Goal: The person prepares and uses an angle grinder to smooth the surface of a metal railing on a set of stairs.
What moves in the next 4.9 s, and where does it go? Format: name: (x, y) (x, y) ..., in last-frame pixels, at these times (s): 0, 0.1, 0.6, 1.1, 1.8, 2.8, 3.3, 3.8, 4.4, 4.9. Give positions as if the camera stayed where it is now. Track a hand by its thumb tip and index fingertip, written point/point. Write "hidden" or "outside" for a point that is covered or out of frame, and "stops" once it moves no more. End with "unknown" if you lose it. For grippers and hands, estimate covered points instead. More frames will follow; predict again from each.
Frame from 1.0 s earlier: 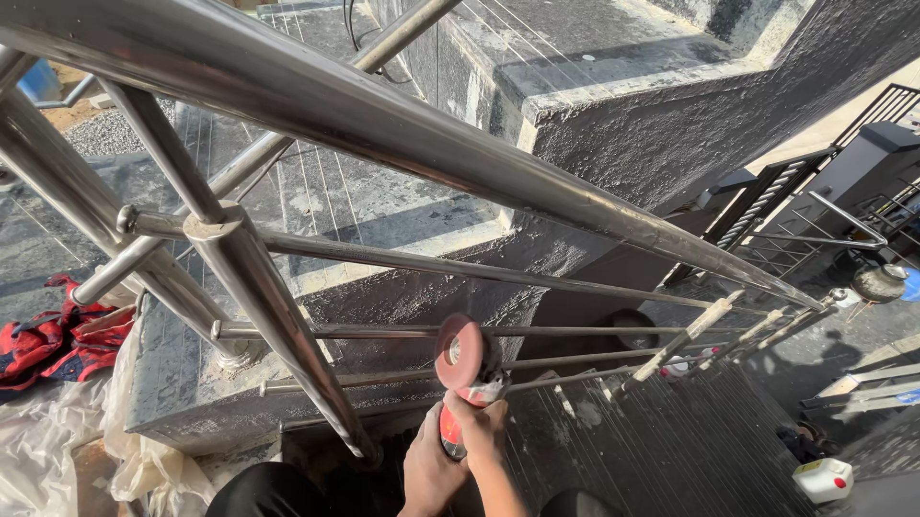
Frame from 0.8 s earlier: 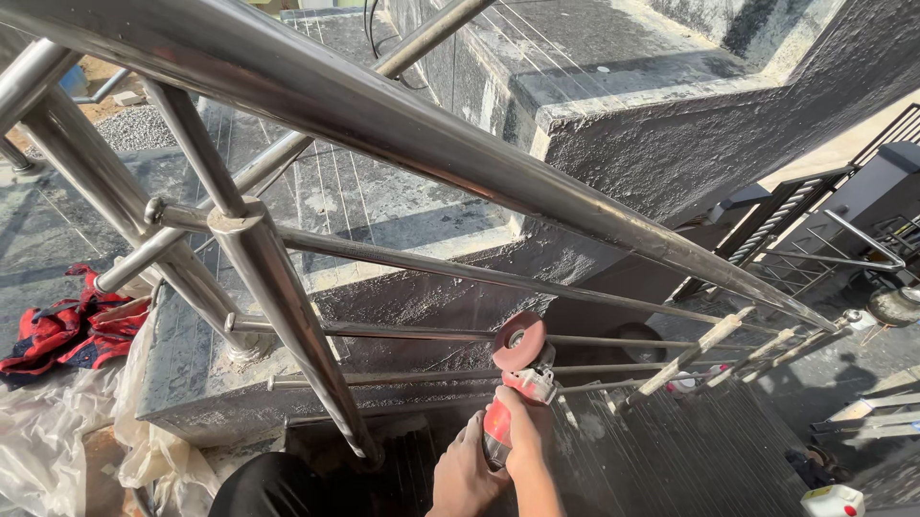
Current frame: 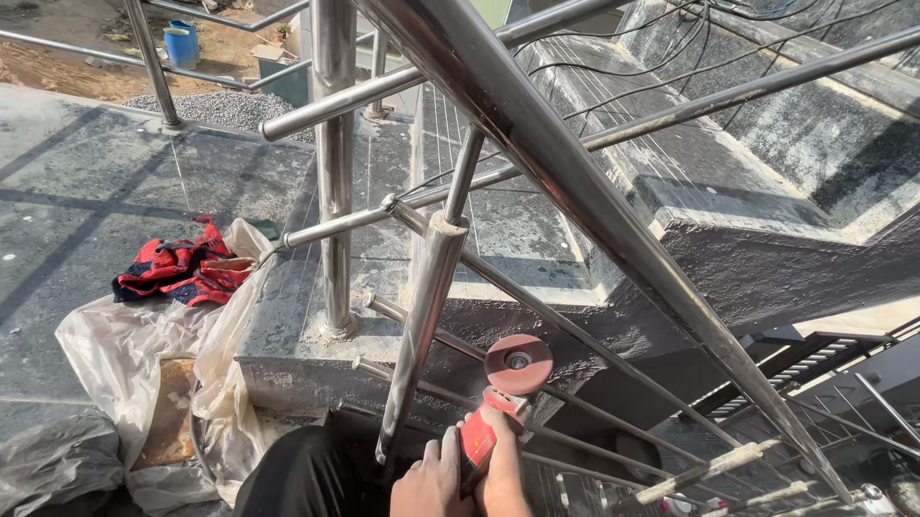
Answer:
red angle grinder with polishing disc: (499, 409) (489, 402) (448, 397) (543, 433) (562, 432) (508, 426) (557, 434) (570, 427) (567, 433) (587, 438)
left hand: (469, 500)/(450, 426) (457, 502)/(437, 423) (442, 479)/(405, 414) (504, 496)/(498, 434) (541, 485)/(526, 430) (512, 484)/(483, 426) (433, 367)/(394, 333) (440, 353)/(424, 342) (437, 355)/(420, 341) (433, 349)/(416, 339)
right hand: (490, 412)/(484, 412) (479, 408)/(472, 409) (439, 404)/(438, 393) (532, 428)/(532, 423) (550, 424)/(557, 418) (496, 427)/(510, 419) (553, 428)/(559, 425) (572, 419)/(569, 415) (581, 393)/(579, 390) (583, 431)/(583, 423)

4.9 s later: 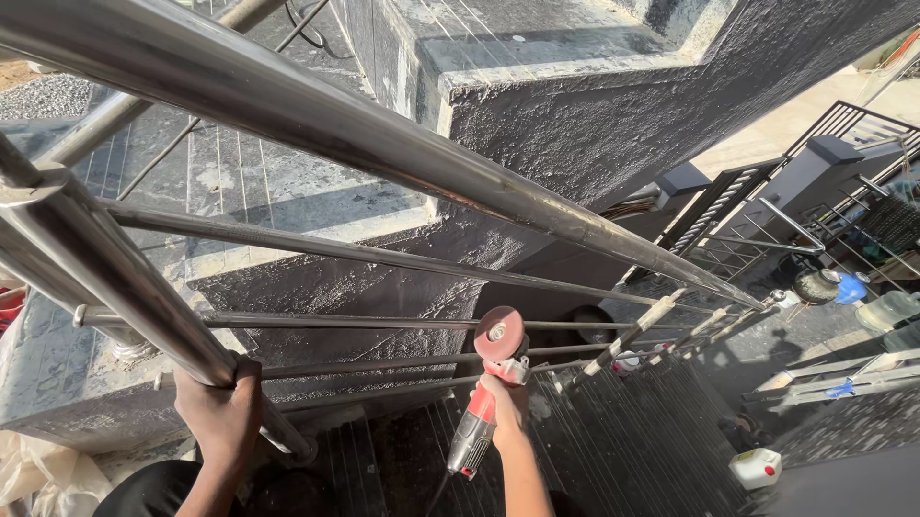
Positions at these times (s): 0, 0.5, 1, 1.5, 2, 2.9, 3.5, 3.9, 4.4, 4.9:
red angle grinder with polishing disc: (492, 383) (509, 388) (522, 371) (429, 382) (515, 377) (513, 372) (506, 383) (470, 435) (340, 471) (372, 473)
left hand: (249, 361)/(223, 356) (249, 363)/(208, 356) (242, 362)/(199, 360) (247, 365)/(207, 362) (249, 365)/(207, 364) (242, 366)/(199, 367) (254, 362)/(216, 360) (204, 400)/(167, 377) (17, 337)/outside (161, 299)/(18, 281)
right hand: (484, 379)/(486, 370) (504, 381)/(507, 373) (515, 364)/(528, 360) (418, 384)/(437, 366) (506, 368)/(515, 361) (504, 367)/(513, 361) (503, 376)/(507, 367) (463, 432)/(469, 424) (332, 476)/(336, 456) (367, 467)/(370, 449)

